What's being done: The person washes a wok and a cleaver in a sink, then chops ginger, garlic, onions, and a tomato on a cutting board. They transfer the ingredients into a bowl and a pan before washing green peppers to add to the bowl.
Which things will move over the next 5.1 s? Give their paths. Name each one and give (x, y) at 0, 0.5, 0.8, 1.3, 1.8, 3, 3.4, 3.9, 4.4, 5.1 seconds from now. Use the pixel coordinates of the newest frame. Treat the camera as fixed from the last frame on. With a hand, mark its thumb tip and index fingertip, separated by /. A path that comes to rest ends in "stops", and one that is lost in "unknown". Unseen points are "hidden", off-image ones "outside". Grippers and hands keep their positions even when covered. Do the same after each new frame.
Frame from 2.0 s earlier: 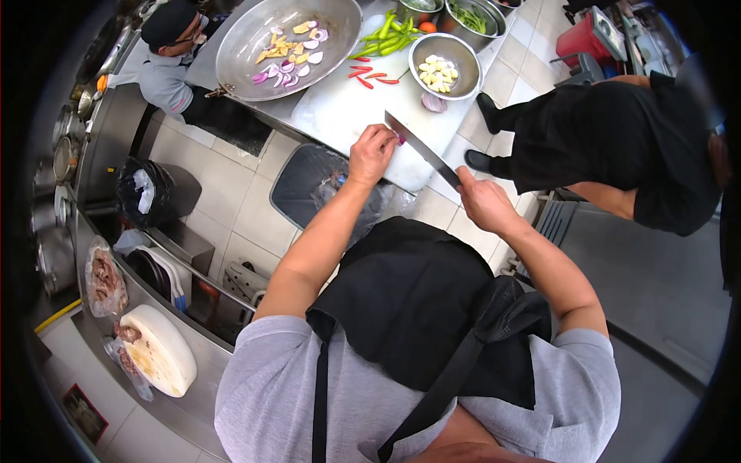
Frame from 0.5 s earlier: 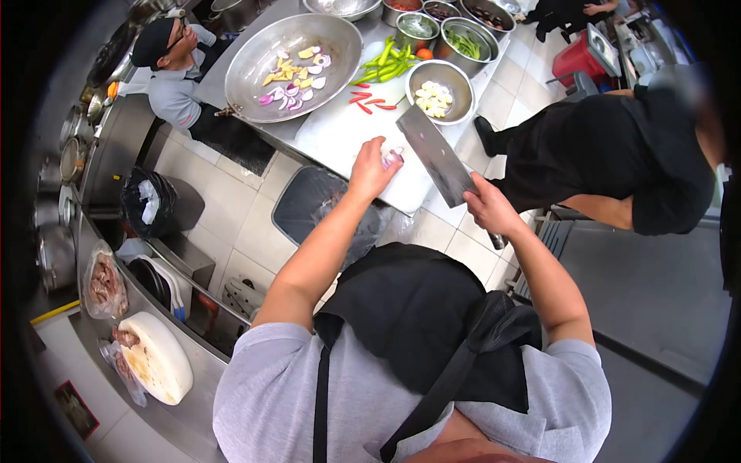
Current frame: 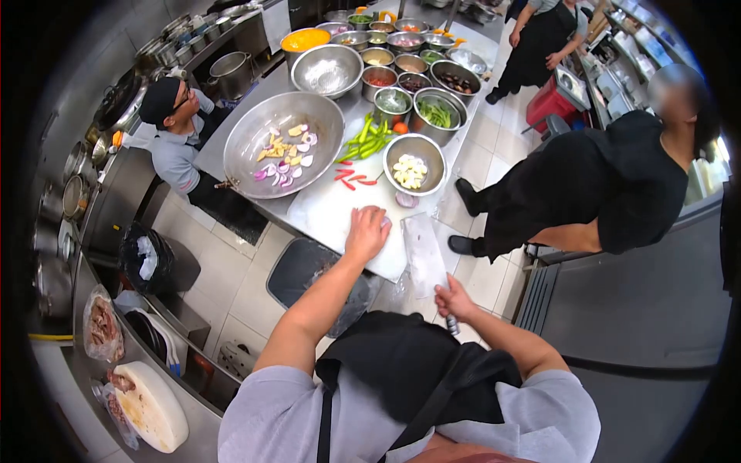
steel cleaver: (427, 262) (390, 255) (375, 239) (426, 239) (472, 285) (443, 260) (445, 258) (432, 260) (416, 269) (408, 272)
handful of peeled garlic cloves: (409, 171) (409, 171) (409, 171) (409, 171) (411, 170) (393, 232) (385, 231) (384, 229) (393, 244) (386, 235)
left hand: (388, 227)/(383, 210) (385, 229)/(379, 214) (362, 201)/(357, 190) (322, 112)/(314, 100) (417, 188)/(425, 169) (398, 252)/(392, 220) (382, 247)/(378, 235) (346, 206)/(344, 200) (391, 254)/(391, 239) (362, 263)/(357, 259)
right hand: (435, 287)/(434, 279) (394, 277)/(394, 274) (380, 255)/(377, 248) (447, 261)/(440, 253) (483, 317)/(482, 309) (467, 304)/(457, 273) (463, 293)/(451, 261) (449, 296)/(440, 265) (431, 311)/(425, 275) (420, 313)/(417, 277)

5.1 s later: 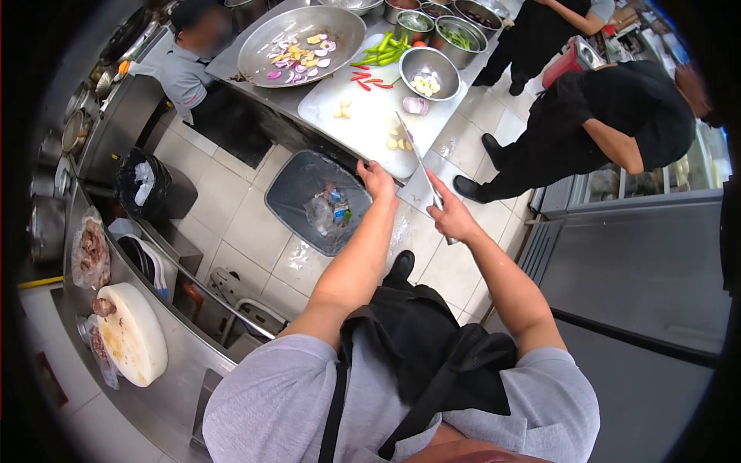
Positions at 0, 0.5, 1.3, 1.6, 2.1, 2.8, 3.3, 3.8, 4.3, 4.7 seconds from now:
steel cleaver: (421, 164) (424, 126) (429, 148) (438, 156) (426, 170) (455, 105) (444, 153) (414, 149) (417, 120) (409, 146)
handful of peeled garlic cloves: (398, 139) (398, 139) (398, 139) (417, 145) (396, 147) (298, 57) (304, 57) stops
left hand: (372, 160)/(366, 160) (359, 159)/(361, 153) (366, 154)/(353, 148) (391, 137)/(385, 122) (420, 140)/(411, 127) (309, 45)/(305, 43) (385, 132)/(387, 121) (358, 160)/(348, 153) (355, 152)/(365, 146) (366, 150)/(353, 155)
right hand: (432, 211)/(431, 172) (445, 188)/(433, 150) (447, 193)/(437, 155) (458, 191)/(447, 166) (433, 199)/(427, 187) (474, 151)/(467, 132) (459, 204)/(456, 168) (444, 196)/(421, 165) (442, 181)/(430, 144) (440, 199)/(426, 159)

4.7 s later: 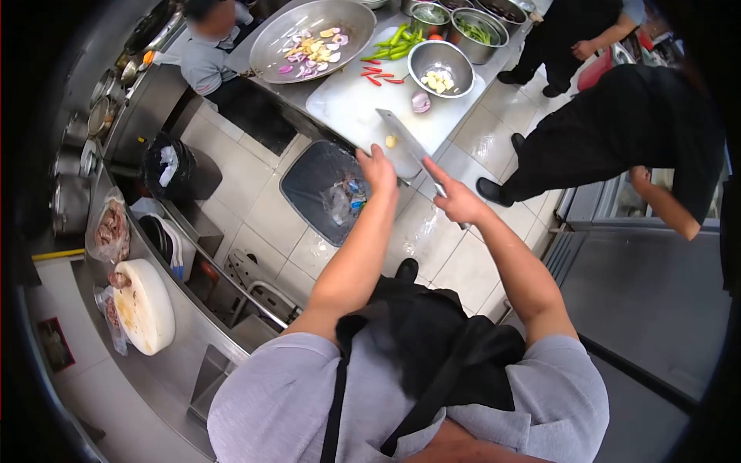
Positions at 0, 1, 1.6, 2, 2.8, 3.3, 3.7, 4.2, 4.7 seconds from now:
steel cleaver: (411, 146) (373, 85) (435, 83) (460, 152) (476, 188) (481, 169) (450, 170) (413, 152) (407, 78)
few peeled garlic cloves: hidden hidden hidden hidden hidden (430, 62) (400, 126) (395, 136) (390, 146)
left hand: (369, 148)/(359, 151) (360, 44)/(353, 35) (285, 4)/outside (305, 33)/(304, 31) (442, 82)/(442, 78) (437, 70)/(441, 68) (397, 140)/(402, 131) (371, 165)/(363, 159) (353, 157)/(364, 151)
right hand: (441, 203)/(429, 160) (380, 129)/(378, 105) (447, 139)/(445, 116) (462, 210)/(465, 184) (465, 243)/(474, 219) (477, 219)/(481, 199) (469, 223)/(465, 185) (441, 204)/(421, 169) (436, 167)/(432, 114)

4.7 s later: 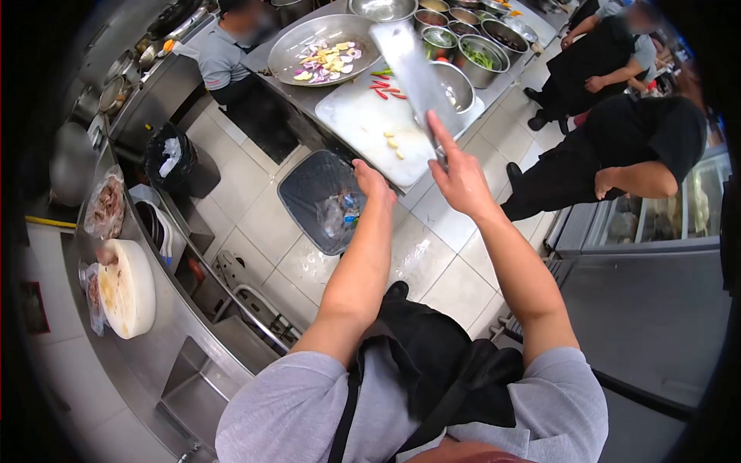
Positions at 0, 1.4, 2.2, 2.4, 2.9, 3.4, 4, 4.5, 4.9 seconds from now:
steel cleaver: (416, 83) (409, 177) (451, 96) (448, 97) (502, 140) (493, 148) (482, 136) (480, 137) (473, 136)
few peeled garlic cloves: (394, 144) (402, 131) (427, 70) (423, 72) (443, 98) hidden hidden hidden hidden
left hand: (355, 162)/(366, 159) (410, 141)/(405, 124) (432, 73)/(431, 68) (423, 76)/(423, 71) (443, 88)/(441, 82) (448, 108)/(454, 102) (464, 103)/(455, 107) (462, 105)/(458, 111) (469, 106)/(455, 104)
right hand: (435, 167)/(435, 117) (409, 206)/(409, 193) (460, 127)/(452, 115) (455, 128)/(449, 118) (508, 175)/(504, 163) (492, 181)/(491, 172) (482, 168)/(481, 162) (477, 166)/(478, 161) (471, 162)/(476, 160)

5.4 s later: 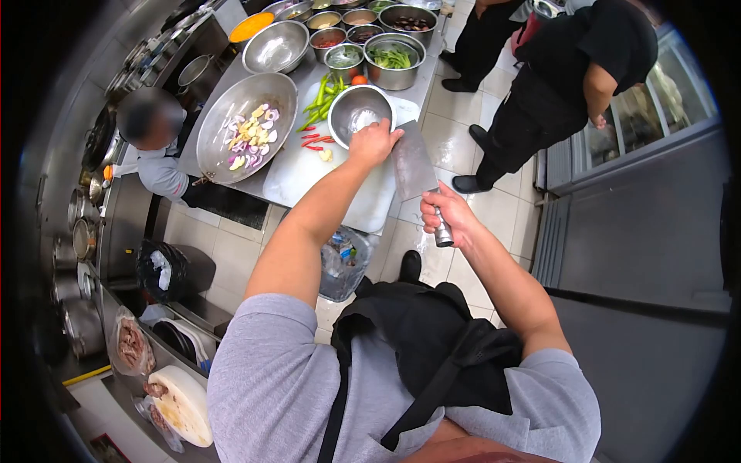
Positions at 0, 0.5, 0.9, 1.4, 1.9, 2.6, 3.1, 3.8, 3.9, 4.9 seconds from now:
steel cleaver: (416, 167) (437, 183) (443, 187) (454, 191) (438, 188) (410, 217) (423, 234) (403, 213) (397, 220) (376, 211)
handful of peeled garlic cloves: (362, 160) (346, 174) (339, 185) (339, 185) (339, 185) (339, 185) (339, 185) (336, 186) (336, 187) (343, 213)
left hand: (402, 133)/(384, 130) (360, 166)/(347, 167) (371, 145)/(369, 132) (371, 160)/(377, 140) (371, 148)/(373, 136) (327, 163)/(323, 154) (323, 157)/(325, 144) (331, 185)/(335, 171) (332, 188)/(336, 176) (312, 178)/(310, 175)
right hand: (423, 195)/(428, 190) (447, 215)/(443, 203) (457, 223)/(451, 210) (465, 229)/(460, 213) (452, 227)/(447, 211) (432, 256)/(426, 239) (438, 278)/(435, 256) (428, 274)/(421, 234) (424, 270)/(416, 234) (417, 255)/(393, 224)

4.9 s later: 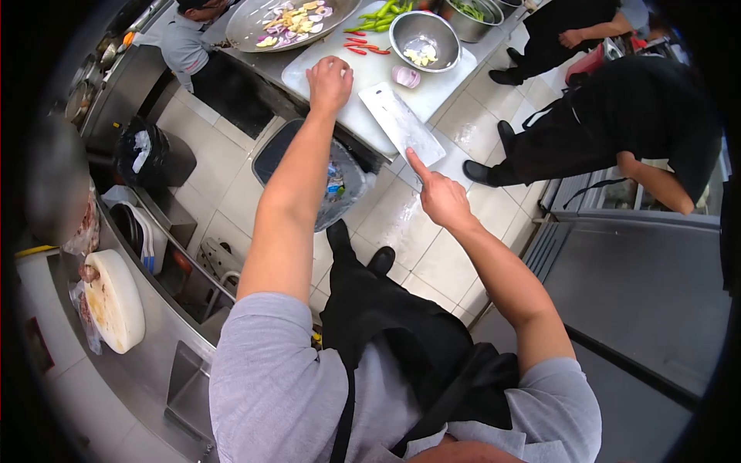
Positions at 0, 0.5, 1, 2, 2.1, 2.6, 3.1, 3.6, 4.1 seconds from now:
steel cleaver: (403, 127) (385, 120) (421, 65) (397, 118) (412, 112) (369, 111) (364, 113) (410, 106) (434, 141)
handful of peeled garlic cloves: (372, 105) (373, 118) (373, 118) (387, 105) (401, 95) (399, 89) (399, 89) (407, 102) (431, 134)
left hand: (344, 74)/(343, 71) (350, 137)/(353, 132) (336, 125)/(346, 117) (347, 86)/(346, 74) (352, 93)/(351, 81) (312, 117)/(322, 112) (314, 101)/(326, 101) (336, 103)/(323, 89) (402, 98)/(400, 81)
right hand: (429, 194)/(416, 150) (417, 182)/(402, 136) (428, 158)/(421, 112) (421, 176)/(415, 140) (425, 167)/(423, 130) (400, 169)/(382, 126) (403, 174)/(374, 134) (418, 170)/(423, 136) (440, 188)/(438, 168)

